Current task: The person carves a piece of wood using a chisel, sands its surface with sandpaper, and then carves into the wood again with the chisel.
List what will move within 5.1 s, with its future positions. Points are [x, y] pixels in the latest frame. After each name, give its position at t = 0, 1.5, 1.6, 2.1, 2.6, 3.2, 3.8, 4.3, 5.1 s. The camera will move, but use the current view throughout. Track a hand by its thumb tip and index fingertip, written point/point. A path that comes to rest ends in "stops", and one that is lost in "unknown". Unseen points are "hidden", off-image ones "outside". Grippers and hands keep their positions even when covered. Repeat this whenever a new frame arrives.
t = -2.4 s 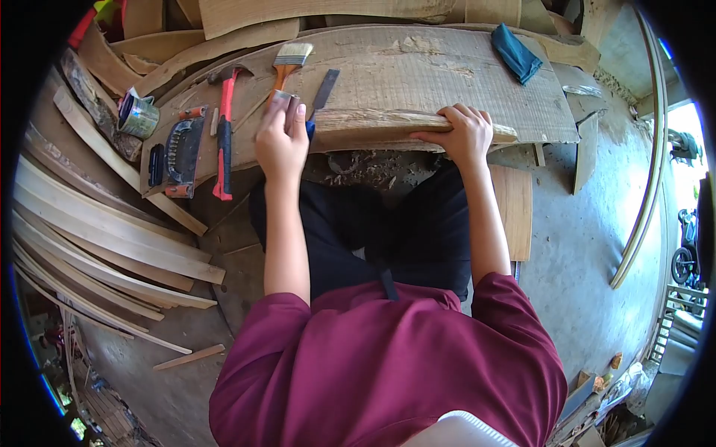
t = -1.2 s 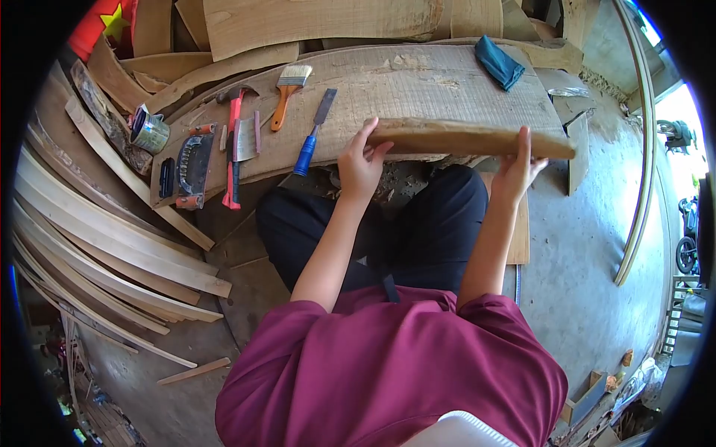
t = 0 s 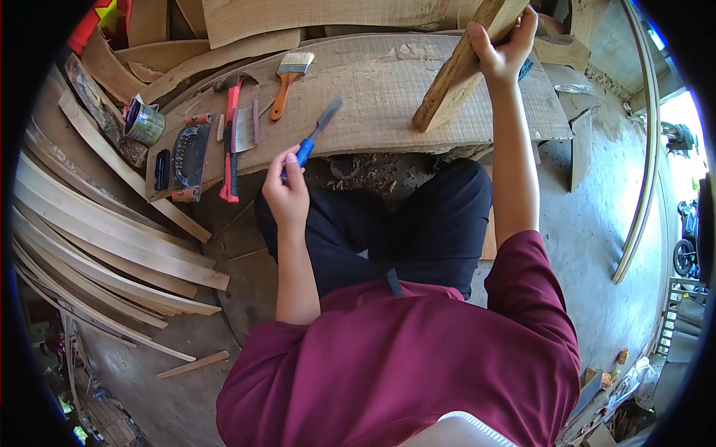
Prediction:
wooden plank piece: [468, 61] [475, 51] [476, 49] [474, 46] [476, 45] [472, 50] [471, 50] [476, 47] [477, 47]
blue-handled chisel: [312, 137] [393, 45] [388, 48] [375, 55] [396, 58] [329, 94] [335, 79] [379, 41] [391, 40]
left hand: [294, 153]/[295, 147] [397, 13]/[412, 34] [393, 13]/[409, 35] [372, 17]/[390, 33] [405, 23]/[417, 43] [243, 91]/[262, 89] [351, 41]/[338, 46] [366, 14]/[379, 21] [364, 4]/[383, 15]
right hand: [474, 27]/[516, 2] [451, 21]/[515, 12] stops

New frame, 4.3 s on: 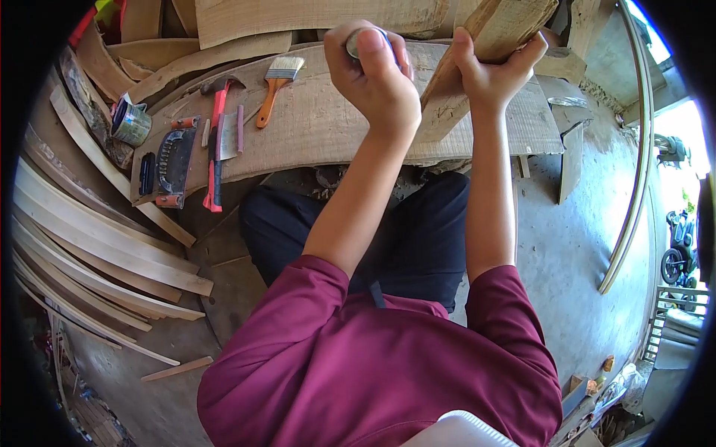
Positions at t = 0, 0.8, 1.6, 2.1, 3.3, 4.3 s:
blue-handled chisel: [370, 54] [387, 53] [382, 49] [383, 48] [394, 42] [383, 67]
left hand: [358, 26]/[373, 33] [356, 14]/[377, 26] [370, 17]/[395, 26] [385, 23]/[399, 34] [405, 20]/[410, 30] [360, 46]/[384, 44]

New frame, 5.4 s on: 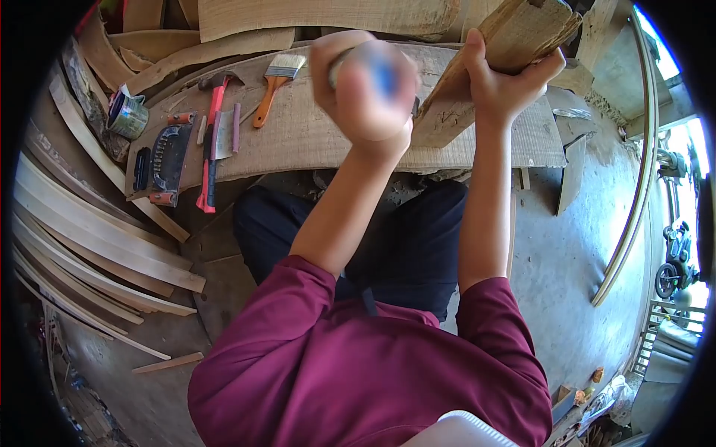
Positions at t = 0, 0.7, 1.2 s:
blue-handled chisel: [378, 78] [381, 74] [408, 72]
left hand: [343, 62]/[384, 48] [341, 56]/[390, 44] [387, 63]/[412, 60]

